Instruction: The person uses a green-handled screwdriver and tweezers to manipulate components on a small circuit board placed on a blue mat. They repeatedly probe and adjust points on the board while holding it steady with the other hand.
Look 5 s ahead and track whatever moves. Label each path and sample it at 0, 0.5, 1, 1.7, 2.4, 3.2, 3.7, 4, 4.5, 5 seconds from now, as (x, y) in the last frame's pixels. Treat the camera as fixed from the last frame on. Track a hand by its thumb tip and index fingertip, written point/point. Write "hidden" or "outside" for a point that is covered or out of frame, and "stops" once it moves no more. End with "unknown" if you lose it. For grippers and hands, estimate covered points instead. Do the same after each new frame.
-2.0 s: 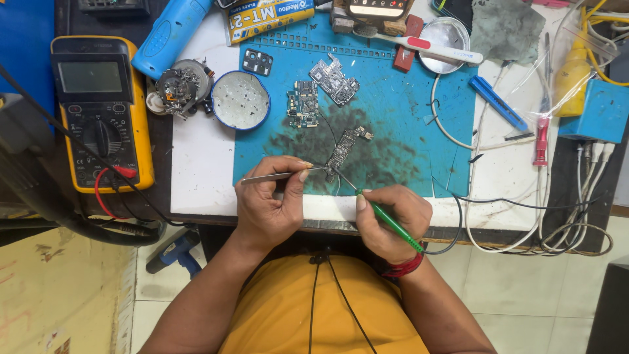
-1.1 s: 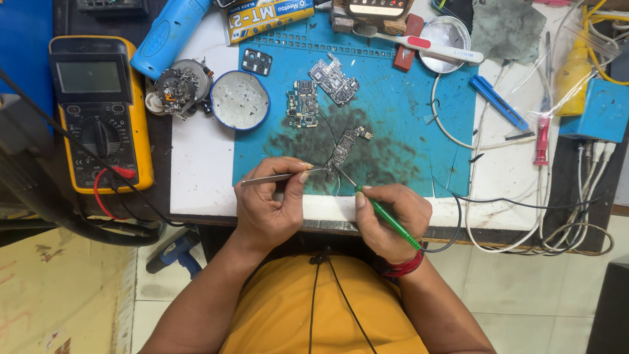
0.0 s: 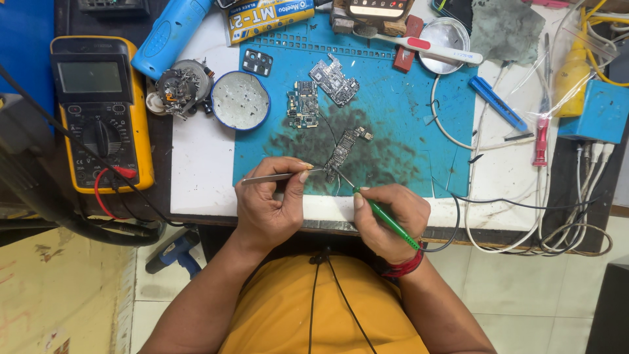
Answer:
green-handled screwdriver: (375, 209) (375, 210) (382, 198) (366, 163) (380, 206) (366, 165) (383, 194) stops
narrow L-shaped circuit board: (343, 149) (343, 149) (343, 149) (342, 163) (352, 161) (345, 164) (352, 166) stops
right hand: (359, 194)/(366, 193) (358, 196)/(366, 194) (367, 184)/(367, 171) (350, 169)/(351, 146) (365, 193)/(373, 193) (352, 173)/(351, 151) (371, 186)/(372, 163) (372, 189)/(380, 185) stops

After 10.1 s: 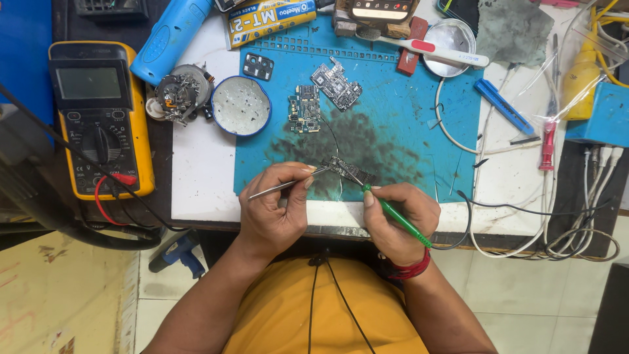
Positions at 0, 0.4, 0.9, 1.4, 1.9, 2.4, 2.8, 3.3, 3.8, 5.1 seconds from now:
right hand: (370, 192)/(377, 191) (369, 191)/(377, 192) (369, 192)/(378, 191) (369, 193)/(377, 195) (366, 193)/(374, 192) (365, 193)/(374, 192) (365, 193)/(372, 192) (365, 192)/(373, 192) (372, 186)/(379, 170) (367, 195)/(372, 189)

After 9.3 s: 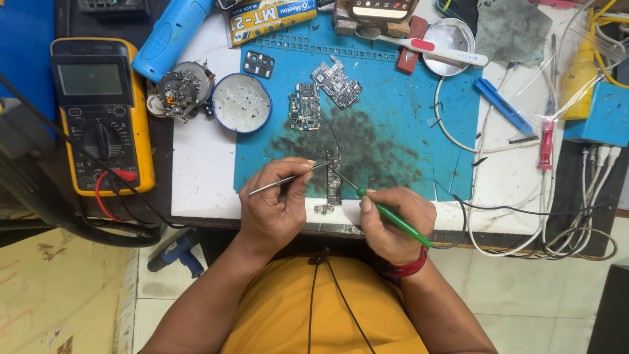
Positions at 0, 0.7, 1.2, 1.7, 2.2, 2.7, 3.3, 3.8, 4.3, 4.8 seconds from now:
green-handled screwdriver: (381, 208) (382, 206) (382, 208) (382, 207) (381, 208) (386, 208) (344, 191) (390, 188) stops
metal tweezers: (288, 178) (289, 180) (288, 180) (288, 181) (288, 180) (287, 179) (243, 196) (296, 227) (310, 224) (297, 219)
narrow L-shaped circuit board: (333, 183) (333, 183) (333, 183) (333, 183) (333, 183) (333, 183) (329, 194) (357, 186) stops
dark rectangular circuit board: (306, 106) (306, 106) (306, 106) (306, 106) (306, 106) (306, 106) (306, 106) (306, 106) (312, 122) (325, 156)
left hand: (309, 172)/(303, 167) (309, 174)/(304, 170) (308, 173)/(302, 169) (307, 173)/(301, 170) (308, 173)/(302, 169) (307, 173)/(301, 169) (259, 171)/(245, 160) (297, 201)/(292, 175) (316, 202)/(296, 162) (257, 266)/(251, 271)
right hand: (366, 197)/(373, 195) (368, 195)/(374, 191) (367, 197)/(372, 194) (367, 197)/(373, 195) (367, 198)/(372, 195) (371, 198)/(375, 193) (339, 200)/(329, 187) (365, 194)/(375, 178) stops

